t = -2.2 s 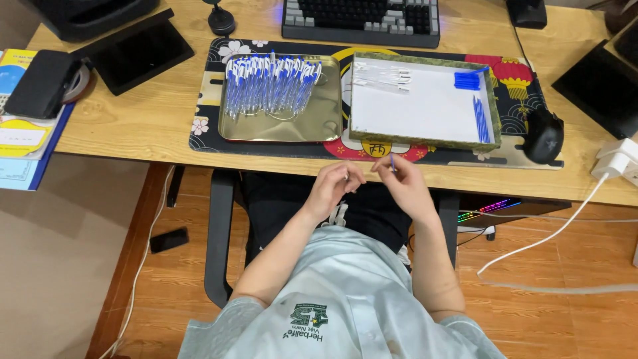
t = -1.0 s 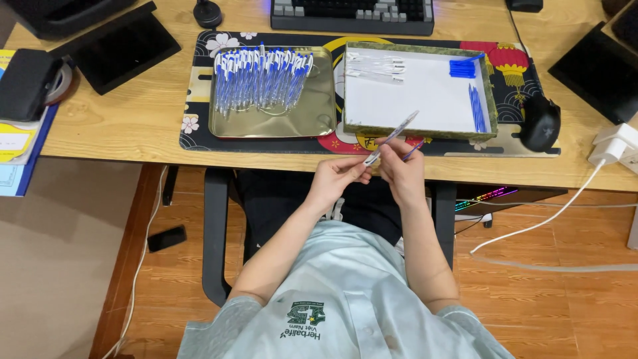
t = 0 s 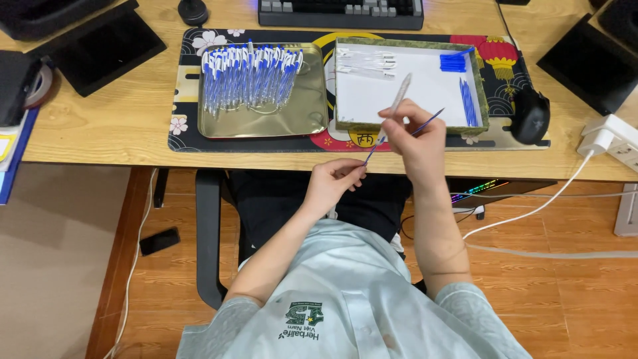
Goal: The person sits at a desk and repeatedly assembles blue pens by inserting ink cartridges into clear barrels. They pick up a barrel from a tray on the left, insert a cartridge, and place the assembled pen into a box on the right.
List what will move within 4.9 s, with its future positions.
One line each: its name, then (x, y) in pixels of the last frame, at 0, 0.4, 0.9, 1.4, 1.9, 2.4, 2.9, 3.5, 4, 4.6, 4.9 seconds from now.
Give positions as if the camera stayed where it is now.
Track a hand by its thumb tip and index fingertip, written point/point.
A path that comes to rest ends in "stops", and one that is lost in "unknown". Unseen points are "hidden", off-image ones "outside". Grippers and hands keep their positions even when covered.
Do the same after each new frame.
clear pen barrel with white clip: (397, 102) (430, 41) (368, 50) (358, 51) (359, 54) hidden hidden hidden hidden hidden hidden
blue ink cartridge: (428, 123) (468, 58) (433, 66) (400, 74) (370, 80) (366, 88) (363, 93) (356, 115) (429, 57) (456, 81) (457, 78)
blue ink cartridge: (374, 150) (356, 140) (347, 135) (347, 134) (336, 120) (338, 116) (339, 120) (333, 127) (427, 91) (455, 107) (455, 109)
left hand: (363, 170)/(364, 163) (349, 161)/(351, 156) (338, 153)/(340, 148) (338, 152)/(339, 148) (332, 147)/(333, 141) (332, 146)/(333, 140) stops
right hand: (381, 121)/(383, 114) (417, 52)/(412, 45) (385, 56)/(391, 58) (371, 60)/(374, 50) (353, 94)/(334, 95) (347, 95)/(340, 89) (355, 116)/(360, 117) (334, 124)/(327, 121) (418, 69)/(428, 84) (452, 97)/(460, 96) (448, 95)/(460, 93)

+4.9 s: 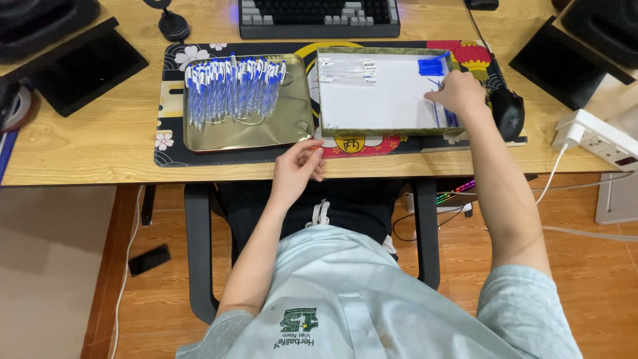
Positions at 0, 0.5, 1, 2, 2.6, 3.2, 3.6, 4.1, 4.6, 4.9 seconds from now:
blue ink cartridge: (435, 82) (329, 158) (326, 164) (326, 166) (323, 169) (326, 168) (327, 167) (325, 165) (304, 175) (300, 176)
black computer mouse: (508, 114) (508, 114) (500, 105) (475, 102) (476, 103) (487, 107) (482, 106) (473, 105) stops
left hand: (321, 153)/(323, 144) (322, 160)/(323, 151) (310, 152)/(311, 158) (311, 153)/(311, 160) (309, 152)/(307, 160) (310, 149)/(309, 159) (310, 148)/(310, 156) (306, 148)/(310, 154) (293, 143)/(300, 157) (298, 145)/(308, 155)
right hand: (428, 98)/(439, 96) (327, 168)/(324, 162) (496, 97)/(514, 88) (472, 107)/(484, 86) (472, 112)/(489, 86) (478, 114)/(499, 97) (474, 113)/(496, 93) (468, 111)/(483, 90) (466, 111)/(475, 91) (468, 110)/(478, 91)

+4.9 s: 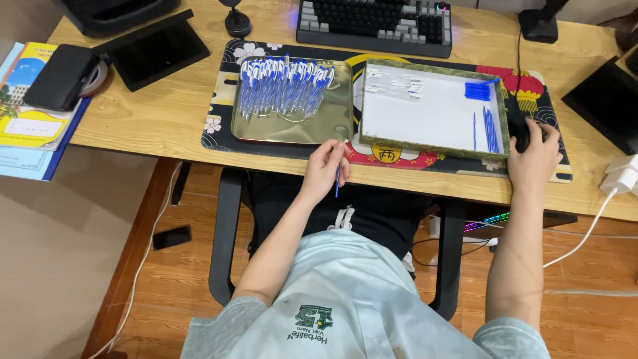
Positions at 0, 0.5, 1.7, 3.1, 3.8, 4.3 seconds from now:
blue ink cartridge: (338, 176) (335, 149) hidden (324, 164) (332, 159) hidden
black computer mouse: (520, 133) (519, 132) (522, 133) (536, 135) stops
blue and white click pen: hidden hidden (341, 105) (349, 175) (355, 181) (334, 184)
left hand: (341, 145)/(348, 156) (350, 140)/(353, 149) (327, 114)/(322, 114) (339, 147)/(347, 153) (351, 156)/(353, 162) (344, 148)/(343, 166)
right hand: (515, 138)/(528, 120) (513, 138)/(525, 120) (518, 138)/(536, 119) (529, 130)/(553, 123) (527, 140)/(552, 125) (525, 141)/(550, 124)

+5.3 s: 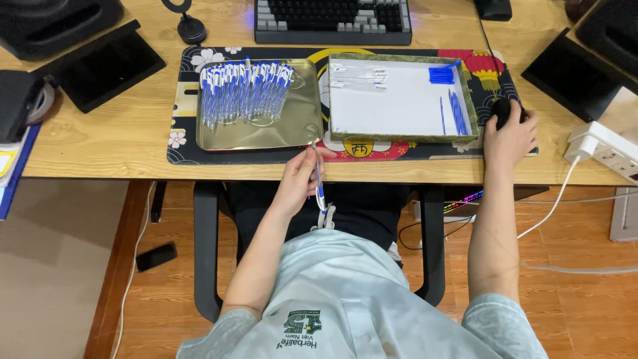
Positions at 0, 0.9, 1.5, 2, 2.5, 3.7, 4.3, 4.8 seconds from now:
blue ink cartridge: hidden (317, 166) (316, 171) (315, 175) (372, 153) (359, 178) (362, 184) (361, 174)
blue and white click pen: (319, 179) (342, 184) (320, 192) (275, 190) (305, 153) (313, 142) (308, 147) (318, 156)
left hand: (314, 150)/(335, 157) (332, 160)/(342, 163) (312, 157)/(325, 173) (260, 161)/(279, 169) (306, 154)/(316, 133) (315, 157)/(324, 143) (328, 160)/(329, 148) (338, 166)/(333, 150)
right hand: (495, 117)/(510, 103) (447, 131)/(437, 131) (326, 193)/(321, 189) (337, 191)/(326, 188) (350, 169)/(350, 160) (343, 171)/(340, 170) (344, 171)/(339, 168) (345, 168)/(341, 164)

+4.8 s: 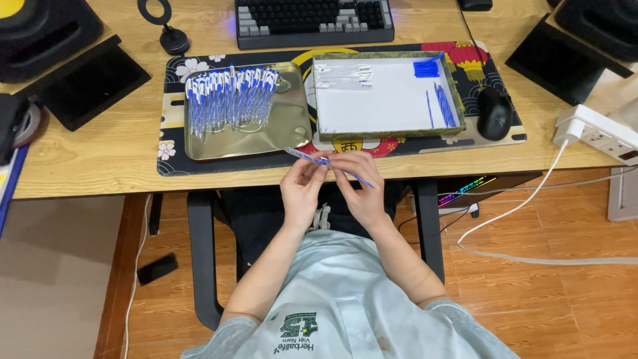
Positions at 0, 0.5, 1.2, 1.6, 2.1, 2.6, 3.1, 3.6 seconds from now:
blue ink cartridge: (350, 173) (354, 172) (358, 175) (364, 175) (376, 158) (353, 167) (362, 161) (357, 166)
blue and white click pen: (307, 157) (313, 159) (311, 154) (318, 163) (298, 155) (297, 158) (293, 154) (289, 150)
left hand: (327, 165)/(322, 150) (330, 169)/(326, 155) (330, 169)/(325, 154) (334, 174)/(331, 161) (317, 162)/(315, 149) (315, 163)/(315, 153) (308, 159)/(306, 148) (302, 156)/(302, 147)
right hand: (334, 167)/(329, 164) (338, 168)/(332, 164) (338, 170)/(334, 169) (342, 170)/(337, 169) (364, 159)/(348, 154) (337, 170)/(333, 170) (343, 166)/(341, 162) (340, 163)/(339, 163)

